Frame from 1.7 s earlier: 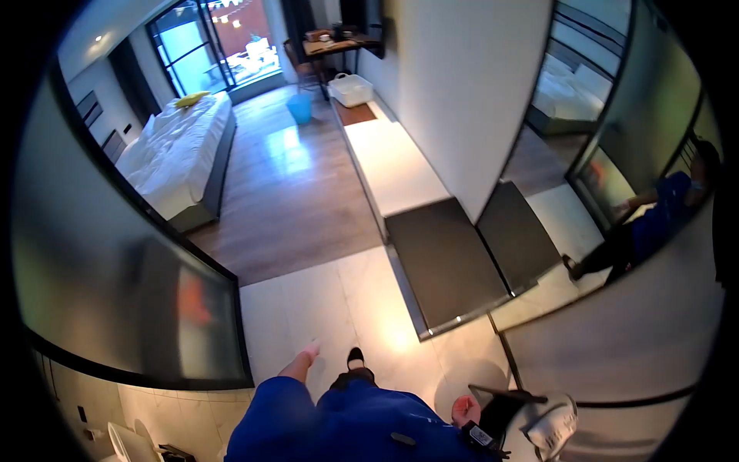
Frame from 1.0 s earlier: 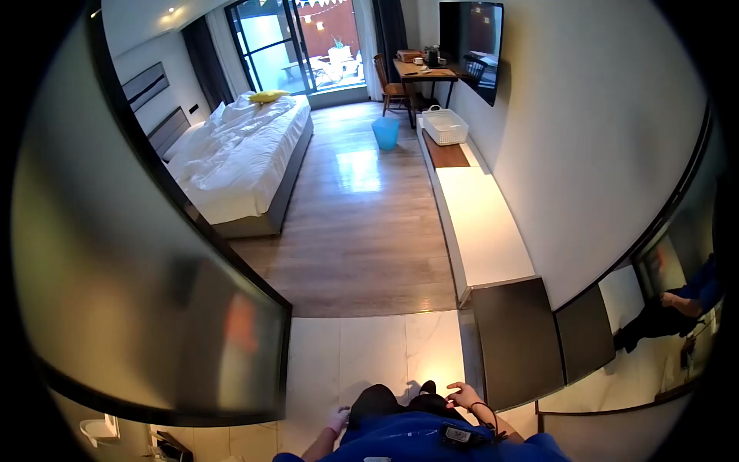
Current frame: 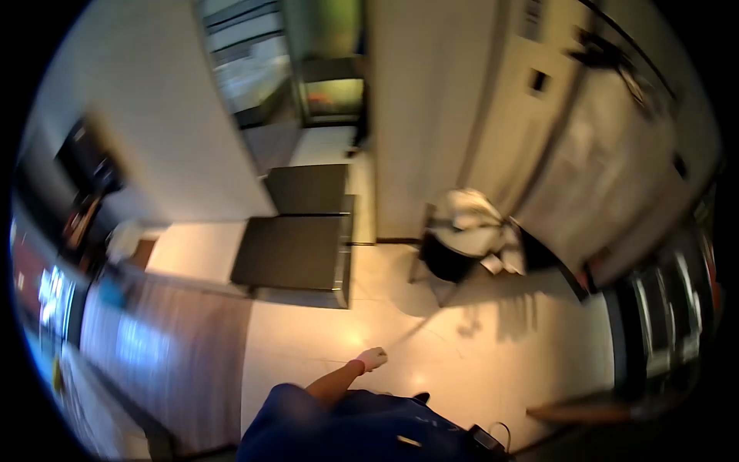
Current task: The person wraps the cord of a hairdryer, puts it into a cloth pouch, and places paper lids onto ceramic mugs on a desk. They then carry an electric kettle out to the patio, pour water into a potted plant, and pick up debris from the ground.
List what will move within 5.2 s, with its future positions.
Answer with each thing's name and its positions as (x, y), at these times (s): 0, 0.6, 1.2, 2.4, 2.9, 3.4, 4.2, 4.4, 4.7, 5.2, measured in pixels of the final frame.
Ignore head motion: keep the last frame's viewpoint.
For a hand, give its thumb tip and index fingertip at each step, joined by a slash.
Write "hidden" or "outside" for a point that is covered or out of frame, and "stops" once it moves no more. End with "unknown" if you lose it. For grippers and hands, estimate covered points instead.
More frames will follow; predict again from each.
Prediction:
left hand: (383, 359)/(380, 358) (283, 397)/(284, 399) (176, 345)/(181, 347) (96, 343)/(100, 348) (86, 372)/(88, 374) (30, 273)/(30, 270) (34, 261)/(35, 262) (38, 249)/(38, 251) (55, 249)/(53, 248) (58, 256)/(59, 256)
right hand: (462, 424)/(462, 421) (418, 395)/(416, 389) (303, 328)/(304, 326) (134, 283)/(136, 282) (85, 304)/(86, 305) (95, 285)/(96, 284) (68, 261)/(69, 261) (70, 243)/(70, 243) (70, 233)/(70, 233) (74, 251)/(74, 251)

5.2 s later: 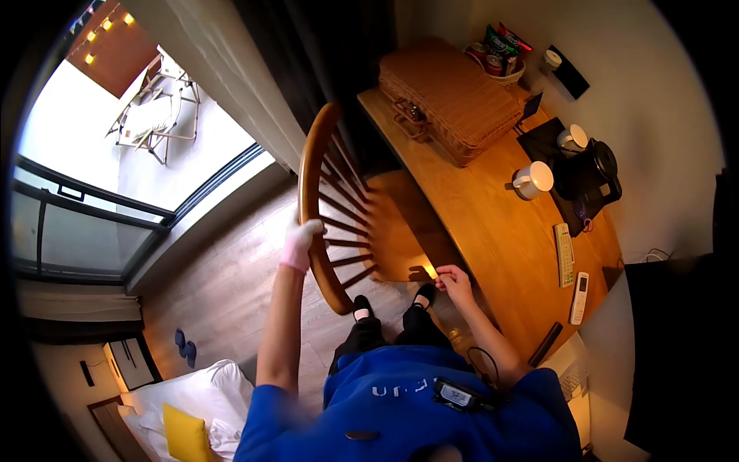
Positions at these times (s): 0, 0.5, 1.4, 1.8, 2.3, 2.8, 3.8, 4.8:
wooden spindle-back chair: (364, 225) (399, 243) (397, 222) (397, 222) (397, 222) (393, 255) (358, 207) (401, 170)
dark curtain: (318, 64) (318, 64) (318, 64) outside outside outside stops
white sheer curtain: (231, 75) (231, 75) (231, 75) (191, 42) (227, 6) (233, 49) stops
black electric kettle: (587, 173) (587, 173) (587, 173) (587, 173) (587, 173) (587, 173) (587, 173) (557, 262)
left hand: (321, 226)/(315, 205) (360, 286)/(339, 262) (216, 81)/(190, 67) (235, 76)/(236, 72) (278, 44)/(271, 39) (341, 198)/(351, 192) (307, 136)/(305, 116) (478, 195)/(488, 186)
right hand: (442, 274)/(438, 269) (397, 307)/(383, 311) (384, 9)/(421, 8) (296, 51)/(308, 51) (308, 48)/(321, 45) (411, 359)/(434, 373) (542, 251)/(544, 250) (574, 288)/(584, 286)

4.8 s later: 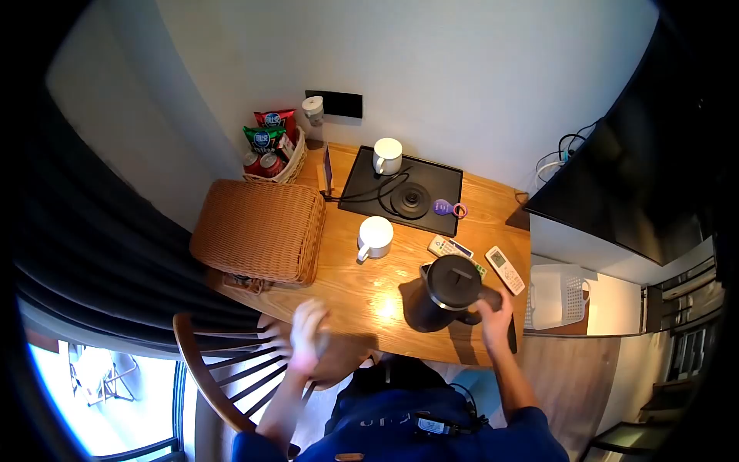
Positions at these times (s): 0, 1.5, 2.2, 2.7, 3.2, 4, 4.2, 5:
round black kettle base with cord: (410, 200) (441, 209) (437, 205) (437, 214) (442, 193) (430, 205) (426, 200) (437, 201)
purple key tag with ring: (448, 208) (448, 208) (458, 210) (488, 220) stops
left hand: (324, 321)/(324, 311) (436, 232)/(423, 198) (424, 204)/(428, 211) (419, 213)/(424, 213) (427, 196)/(440, 201) (425, 199)/(424, 195) (419, 201)/(415, 197) (416, 203)/(407, 194)
right hand: (475, 304)/(486, 289) (525, 156)/(513, 158) (467, 209)/(464, 205) (467, 177)/(466, 181) (472, 162)/(470, 163) (452, 196)/(453, 194) (457, 202)/(458, 200) (429, 221)/(428, 208)

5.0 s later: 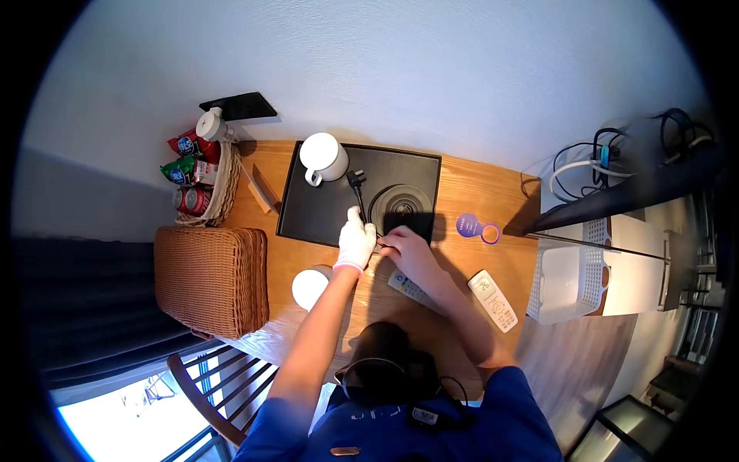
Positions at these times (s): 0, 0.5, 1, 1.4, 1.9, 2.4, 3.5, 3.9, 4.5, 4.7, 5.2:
white ceramic mug: (312, 289) (312, 289) (312, 289) (312, 289) (319, 292) (319, 296) (333, 293) stops
white paper mug lid: (309, 288) (309, 288) (309, 288) (309, 288) (344, 258) (365, 266) (392, 252) (420, 254) (432, 270) (423, 269) (422, 270)
white paper mug lid: (319, 150) (319, 150) (319, 150) (319, 150) (319, 150) (319, 150) (319, 150) (319, 150) (265, 171) (268, 186) (326, 158)
left hand: (368, 223)/(357, 208) (370, 199)/(377, 182) (366, 201)/(376, 183) (313, 323)/(307, 312) (323, 320)/(332, 322) (319, 326)/(328, 328) (315, 223)/(309, 207) (323, 185)/(297, 172) (242, 181)/(262, 147) (233, 202)/(268, 155) (335, 171)/(322, 141)
right hand: (382, 255)/(380, 235) (421, 228)/(434, 200) (432, 242)/(435, 223) (326, 307)/(306, 266) (335, 270)/(326, 233) (367, 251)/(347, 242) (394, 254)/(382, 211) (427, 247)/(414, 220) (446, 252)/(427, 239) (436, 251)/(420, 239) (443, 249)/(417, 239)

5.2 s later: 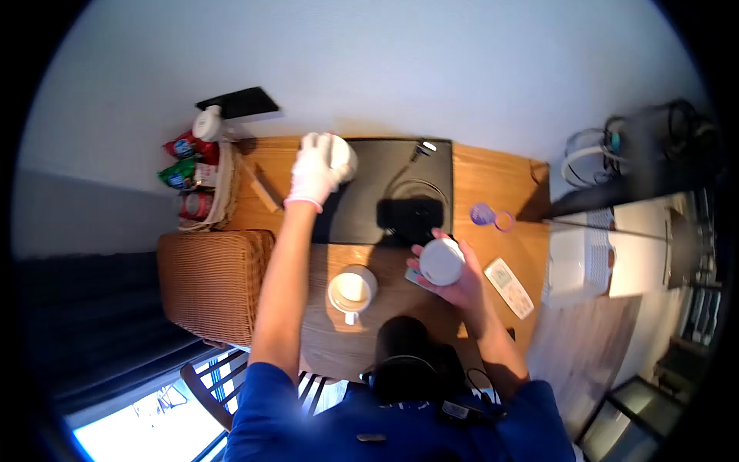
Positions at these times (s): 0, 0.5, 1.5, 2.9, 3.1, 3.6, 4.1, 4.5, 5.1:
black electric kettle: (403, 360) (403, 360) (403, 360) (403, 360) (403, 360) (403, 360) (403, 360) (397, 379) (405, 362)
white paper mug lid: (441, 262) (417, 273) (326, 333) (333, 218) (337, 211) stops
long TV remote with colored buttons: (435, 280) (435, 280) (435, 280) (435, 280) (435, 280) (435, 300) (410, 333) stops
small blue card: (450, 269) (450, 269) (450, 269) (450, 269) (450, 269) (443, 273) (456, 320) hidden hidden
left hand: (345, 165)/(329, 134) (396, 292)/(404, 273) (320, 338)/(333, 318) (326, 220)/(321, 207) (324, 215)/(319, 203) (344, 333)/(344, 333) outside/(374, 451) outside (392, 455)/(381, 440)
right hand: (462, 240)/(435, 231) (449, 239)/(406, 244) (339, 336)/(322, 308) (487, 234)/(498, 213) (466, 238)/(469, 222) (453, 276)/(454, 269) (466, 319)/(468, 311) (409, 422)/(408, 408) (456, 390)/(458, 384)

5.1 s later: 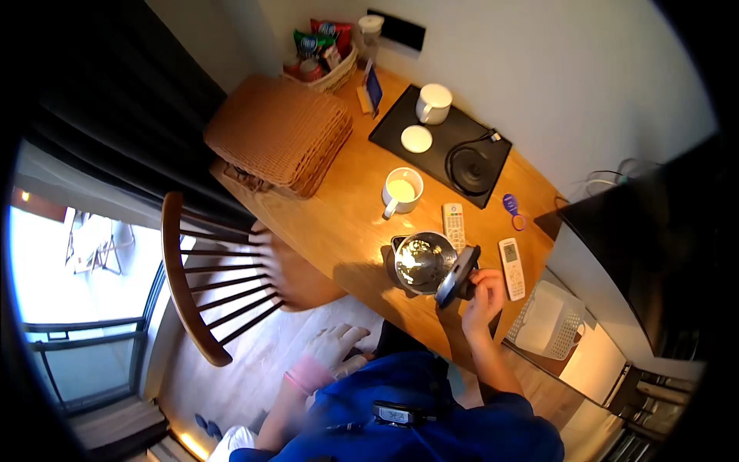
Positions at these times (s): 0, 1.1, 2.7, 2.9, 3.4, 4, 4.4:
black electric kettle: (424, 263) (363, 286) (84, 258) (84, 248) (71, 229) (63, 230) (62, 234)
left hand: (370, 358)/(365, 335) (315, 325)/(328, 325) (124, 347)/(125, 348) (91, 302)/(92, 300) (103, 283)/(104, 283) (73, 271)/(72, 274) (76, 264)/(75, 262)
right hand: (479, 283)/(477, 286) (406, 303)/(392, 280) (71, 252)/(77, 263) (72, 243)/(77, 254) (59, 220)/(66, 226) (54, 220)/(59, 227) (54, 232)/(58, 238)

